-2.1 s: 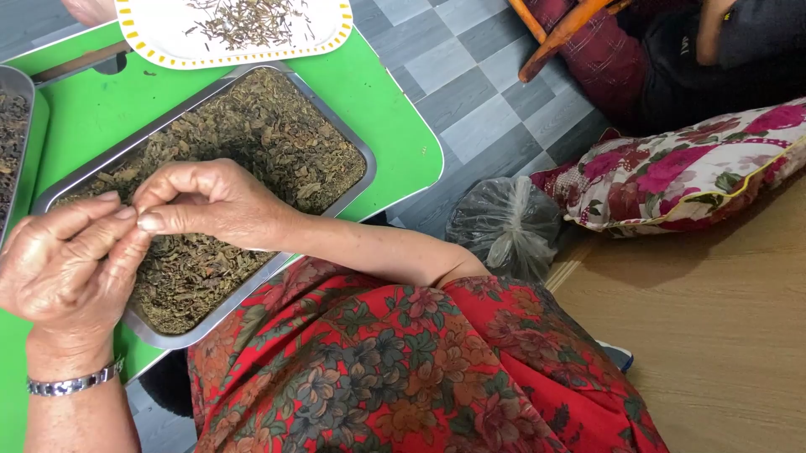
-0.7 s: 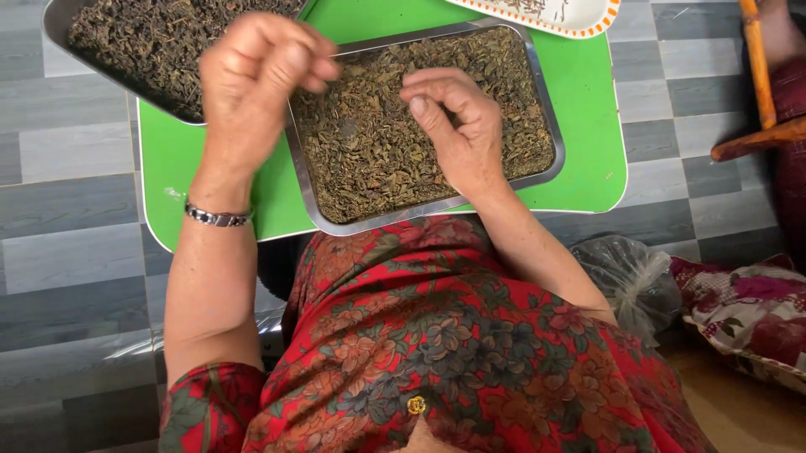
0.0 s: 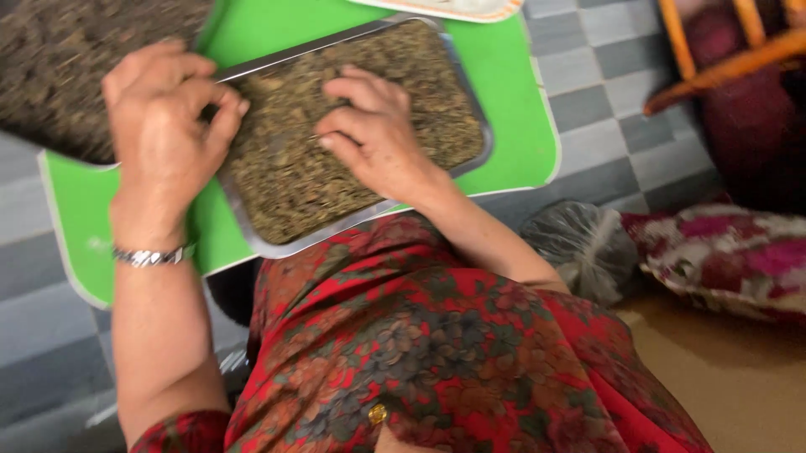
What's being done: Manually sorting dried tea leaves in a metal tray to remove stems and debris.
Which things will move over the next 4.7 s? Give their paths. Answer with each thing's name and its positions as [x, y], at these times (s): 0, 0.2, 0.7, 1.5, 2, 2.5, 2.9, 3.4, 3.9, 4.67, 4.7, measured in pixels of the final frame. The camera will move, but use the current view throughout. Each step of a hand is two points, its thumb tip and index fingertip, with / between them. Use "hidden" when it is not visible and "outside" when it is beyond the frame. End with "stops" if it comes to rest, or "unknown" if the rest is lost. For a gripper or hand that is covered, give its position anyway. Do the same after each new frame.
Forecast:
left hand: [242, 95]/[233, 105] [268, 149]/[251, 122] [278, 149]/[265, 130] [303, 131]/[304, 140] [282, 122]/[294, 123] [282, 124]/[295, 127] [275, 117]/[290, 116] [277, 117]/[288, 113] [325, 188]/[318, 169] [280, 124]/[269, 122] [278, 123]/[267, 121]
right hand: [319, 139]/[321, 133] [320, 138]/[318, 133] [321, 137]/[319, 135] [323, 135]/[323, 129] [322, 136]/[321, 125] [311, 125]/[313, 118] [327, 197]/[318, 185] [333, 193]/[333, 177] [336, 150]/[339, 136] [325, 155]/[322, 152] [324, 156]/[320, 153]

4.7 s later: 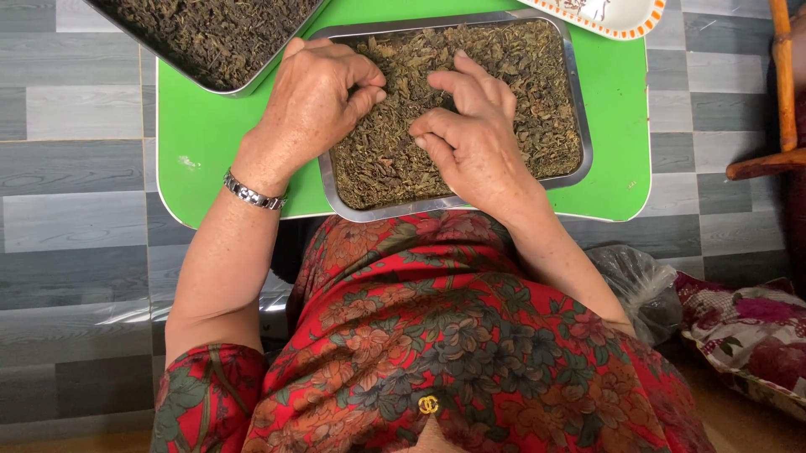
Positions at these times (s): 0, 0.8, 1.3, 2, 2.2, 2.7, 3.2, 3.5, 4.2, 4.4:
left hand: [382, 93]/[374, 89] [380, 90]/[374, 81] [376, 110]/[388, 113] [383, 127]/[386, 109] [391, 115]/[385, 98] [411, 113]/[399, 104] [410, 117]/[398, 110] [413, 116]/[402, 112] [416, 112]/[404, 112] [416, 109]/[403, 108]
right hand: [418, 137]/[416, 133] [419, 121]/[430, 105] [429, 114]/[432, 97] [406, 125]/[414, 110] [390, 124]/[399, 104] [406, 111]/[407, 101] [416, 109]/[412, 109] stops

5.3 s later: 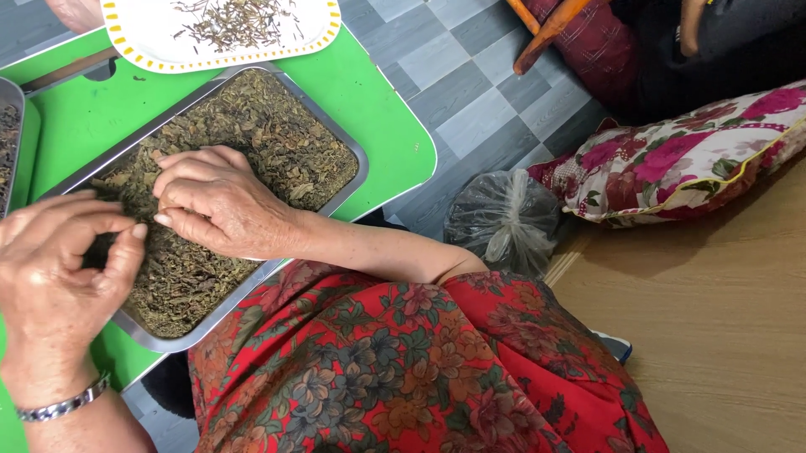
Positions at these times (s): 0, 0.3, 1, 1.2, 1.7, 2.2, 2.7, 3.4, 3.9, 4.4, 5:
left hand: [137, 215]/[130, 230] [94, 238]/[91, 249] [158, 228]/[155, 262] [115, 227]/[112, 221] [163, 242]/[156, 230] [117, 232]/[112, 216] [130, 226]/[101, 198] [182, 244]/[163, 219] [170, 250]/[167, 230] [165, 235]/[156, 226] [169, 238]/[156, 226]
right hand: [164, 215]/[169, 216] [153, 212]/[163, 209] [158, 210]/[159, 207] [162, 213]/[158, 207] [162, 217]/[157, 212] [164, 215]/[160, 211] [157, 215]/[160, 213] [164, 207]/[162, 205] [168, 205]/[165, 207] [172, 208]/[162, 210] [159, 227]/[153, 207]

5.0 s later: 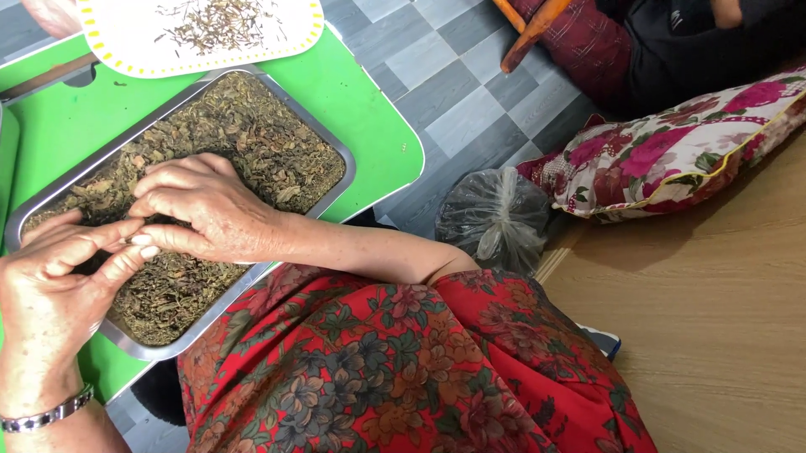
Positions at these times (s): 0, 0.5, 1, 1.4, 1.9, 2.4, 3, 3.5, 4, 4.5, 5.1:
left hand: [154, 247]/[140, 236] [143, 243]/[130, 219] [135, 240]/[132, 220] [141, 251]/[128, 224] [139, 250]/[122, 221] [136, 246]/[125, 217] [138, 247]/[121, 228] [126, 239]/[121, 224] [163, 248]/[148, 230] [174, 256]/[148, 219] [142, 243]/[149, 250]
right hand: [143, 237]/[137, 217] [145, 239]/[152, 225] [143, 238]/[152, 226] [144, 235]/[151, 227] [147, 238]/[142, 225] [144, 241]/[147, 230] [144, 239]/[151, 232] [143, 239]/[153, 234] [149, 238]/[153, 232] [150, 233]/[147, 227] [141, 227]/[143, 223]

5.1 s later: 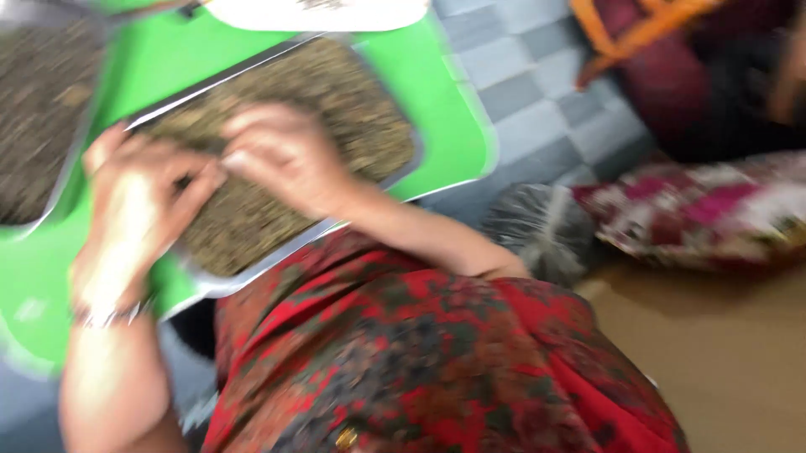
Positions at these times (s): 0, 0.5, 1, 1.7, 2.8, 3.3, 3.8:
left hand: [216, 173]/[220, 182] [190, 150]/[185, 144] [269, 199]/[257, 184] [253, 184]/[252, 175] [225, 164]/[216, 146] stops
right hand: [228, 155]/[228, 153] [238, 140]/[234, 141] [244, 138]/[235, 139] [247, 146]/[242, 137] [236, 161]/[234, 150] stops

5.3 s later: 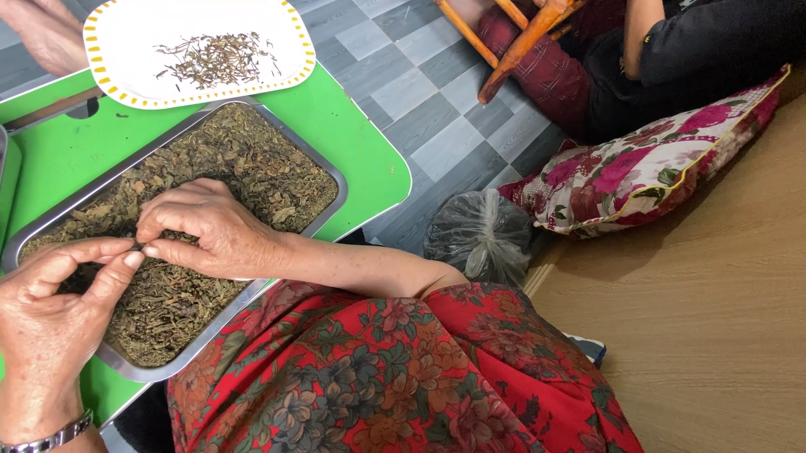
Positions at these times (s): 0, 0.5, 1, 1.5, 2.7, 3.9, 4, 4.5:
left hand: [137, 251]/[122, 240] [149, 257]/[129, 247] [135, 257]/[121, 242] [114, 256]/[103, 239] [179, 264]/[160, 257] [58, 242]/[141, 243] [48, 245]/[139, 243] [4, 253]/[91, 224]
right hand: [145, 249]/[145, 240] [143, 250]/[152, 243] [130, 251]/[130, 246] [153, 239]/[140, 236] [160, 232]/[151, 226] [146, 254]/[135, 246] [156, 246]/[142, 249] [167, 241]/[142, 246]

